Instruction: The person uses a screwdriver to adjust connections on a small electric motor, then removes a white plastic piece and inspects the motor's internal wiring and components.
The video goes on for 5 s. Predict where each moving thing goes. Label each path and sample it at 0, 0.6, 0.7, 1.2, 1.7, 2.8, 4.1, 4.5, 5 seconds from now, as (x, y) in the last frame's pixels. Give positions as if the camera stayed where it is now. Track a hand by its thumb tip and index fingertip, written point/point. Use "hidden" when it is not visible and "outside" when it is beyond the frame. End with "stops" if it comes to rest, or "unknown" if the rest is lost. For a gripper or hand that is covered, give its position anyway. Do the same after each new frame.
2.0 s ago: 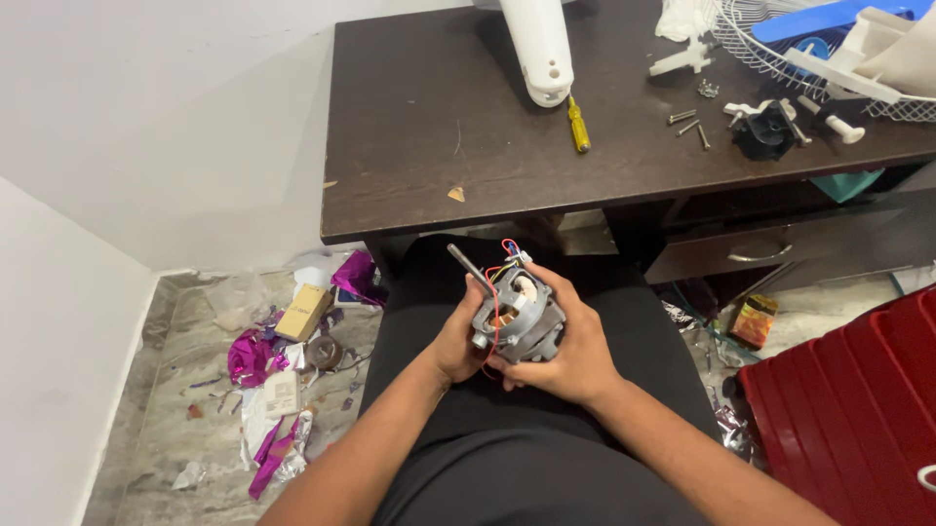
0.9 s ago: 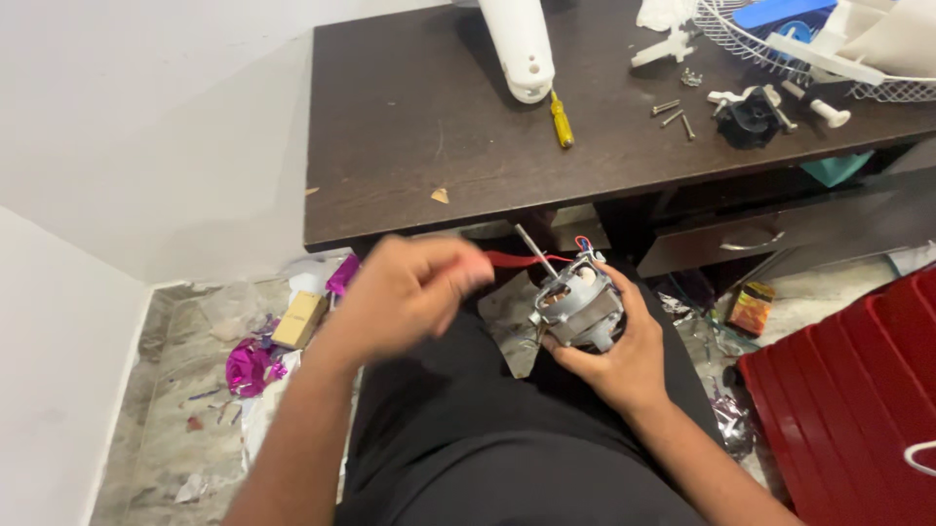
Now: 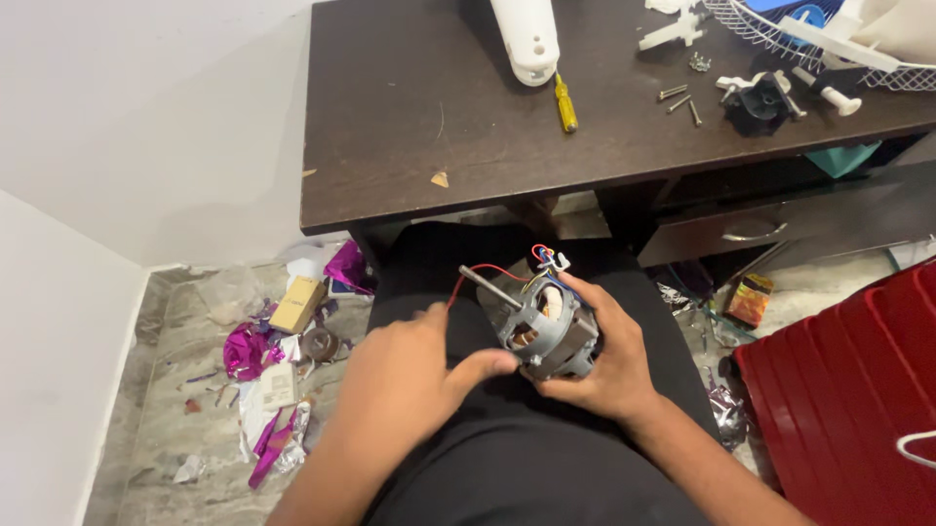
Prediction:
small grey electric motor with coloured wires: (550, 327) (547, 324) (547, 324) (548, 321) (550, 322) (529, 314) (524, 314) (523, 317) (513, 319)
left hand: (497, 372)/(428, 344) (550, 323)/(544, 279) (545, 325)/(542, 269) (545, 334)/(539, 266) (543, 346)/(539, 265) (530, 303)/(536, 297) (526, 311)/(533, 294) (524, 307)/(538, 310) (495, 284)/(533, 295)
right hand: (534, 373)/(562, 276) (536, 366)/(561, 281) (533, 366)/(564, 282) (536, 366)/(564, 281) (531, 366)/(571, 279) (511, 361)/(552, 279) (515, 357)/(540, 270) (520, 340)/(551, 270) (527, 357)/(552, 265)

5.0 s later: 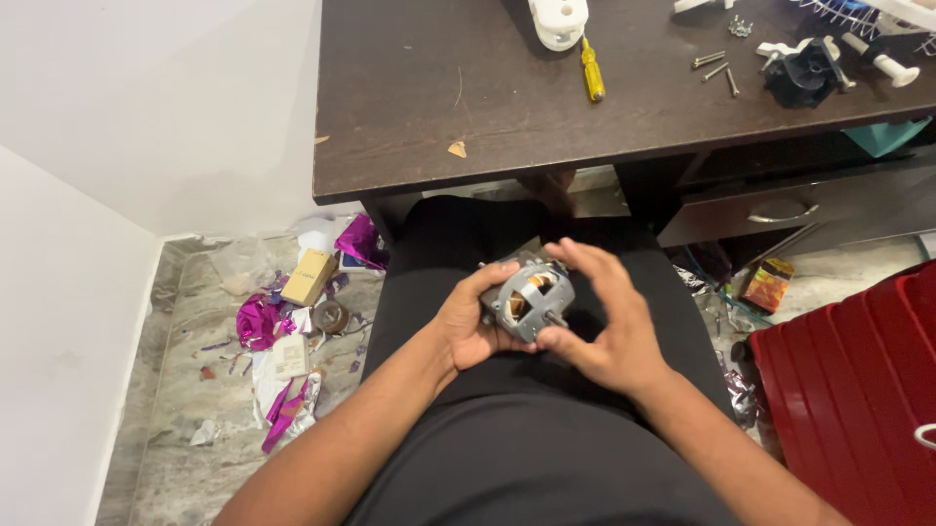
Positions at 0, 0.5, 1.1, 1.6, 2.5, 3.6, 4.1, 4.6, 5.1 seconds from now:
small grey electric motor with coloured wires: (526, 298) (548, 318) (553, 298) (548, 295) (526, 275) (521, 273) (507, 264) (498, 255) (509, 273)
left hand: (508, 262)/(546, 275) (519, 254)/(566, 290) (548, 276)/(564, 299) (542, 271)/(556, 303) (492, 249)/(540, 289) (521, 272)/(508, 269) (492, 256)/(507, 257) (480, 247)/(506, 253) (501, 271)/(501, 262)
right hand: (541, 336)/(569, 243) (527, 369)/(543, 286) (557, 324)/(555, 259) (578, 273)/(549, 270) (583, 280)/(584, 277) (545, 311)/(559, 277) (583, 296)/(571, 275) (588, 310)/(588, 283) (692, 334)/(688, 319)

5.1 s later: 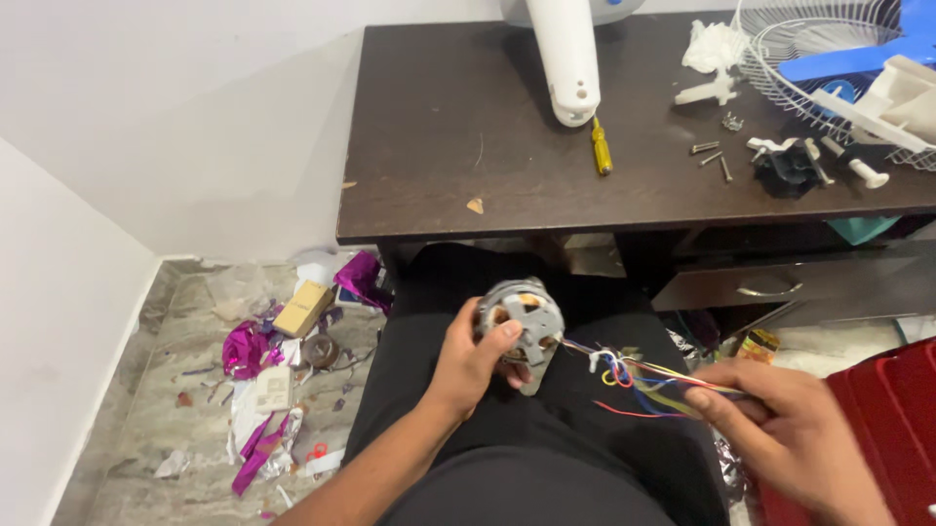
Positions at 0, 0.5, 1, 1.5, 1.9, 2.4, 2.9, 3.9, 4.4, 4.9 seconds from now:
small grey electric motor with coloured wires: (521, 324) (557, 395) (508, 319) (482, 300) (535, 329) (560, 353) (574, 378) (583, 386) (575, 378) (547, 339)
left hand: (514, 323)/(513, 312) (549, 392)/(560, 370) (468, 307)/(510, 319) (453, 288)/(497, 306) (533, 315)/(528, 327) (568, 345)/(541, 345) (581, 388)/(555, 360) (592, 400)/(555, 368) (582, 375)/(555, 366) (547, 332)/(541, 334)
right hand: (694, 400)/(690, 384) (565, 316)/(562, 310) (551, 311)/(540, 310) (524, 382)/(528, 367) (546, 394)/(566, 386) (585, 349)/(597, 343) (589, 351)/(589, 344) (593, 340)/(591, 341) (621, 324)/(620, 319) (628, 355)/(622, 330)

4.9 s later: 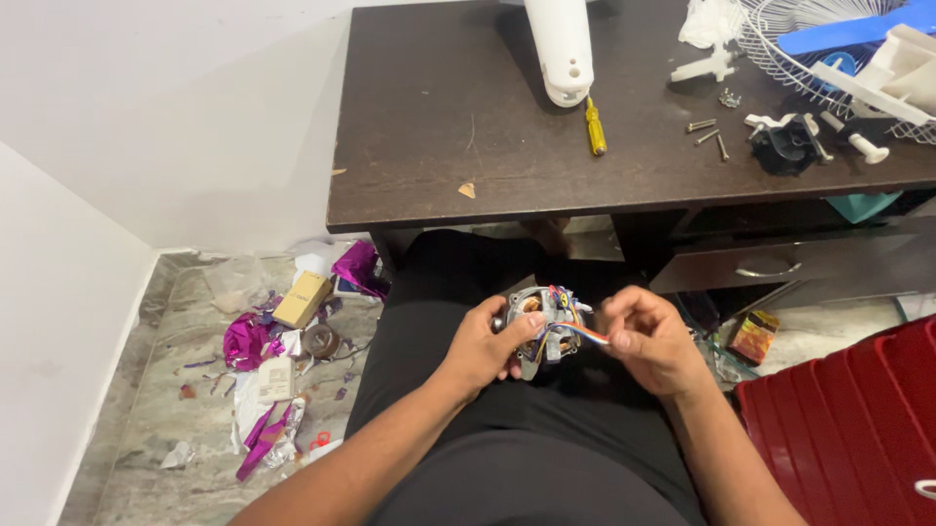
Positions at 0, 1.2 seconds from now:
small grey electric motor with coloured wires: (540, 324) (507, 299)
left hand: (540, 318)/(534, 320) (478, 286)/(506, 300)
right hand: (621, 339)/(615, 313) (855, 367)/(862, 357)

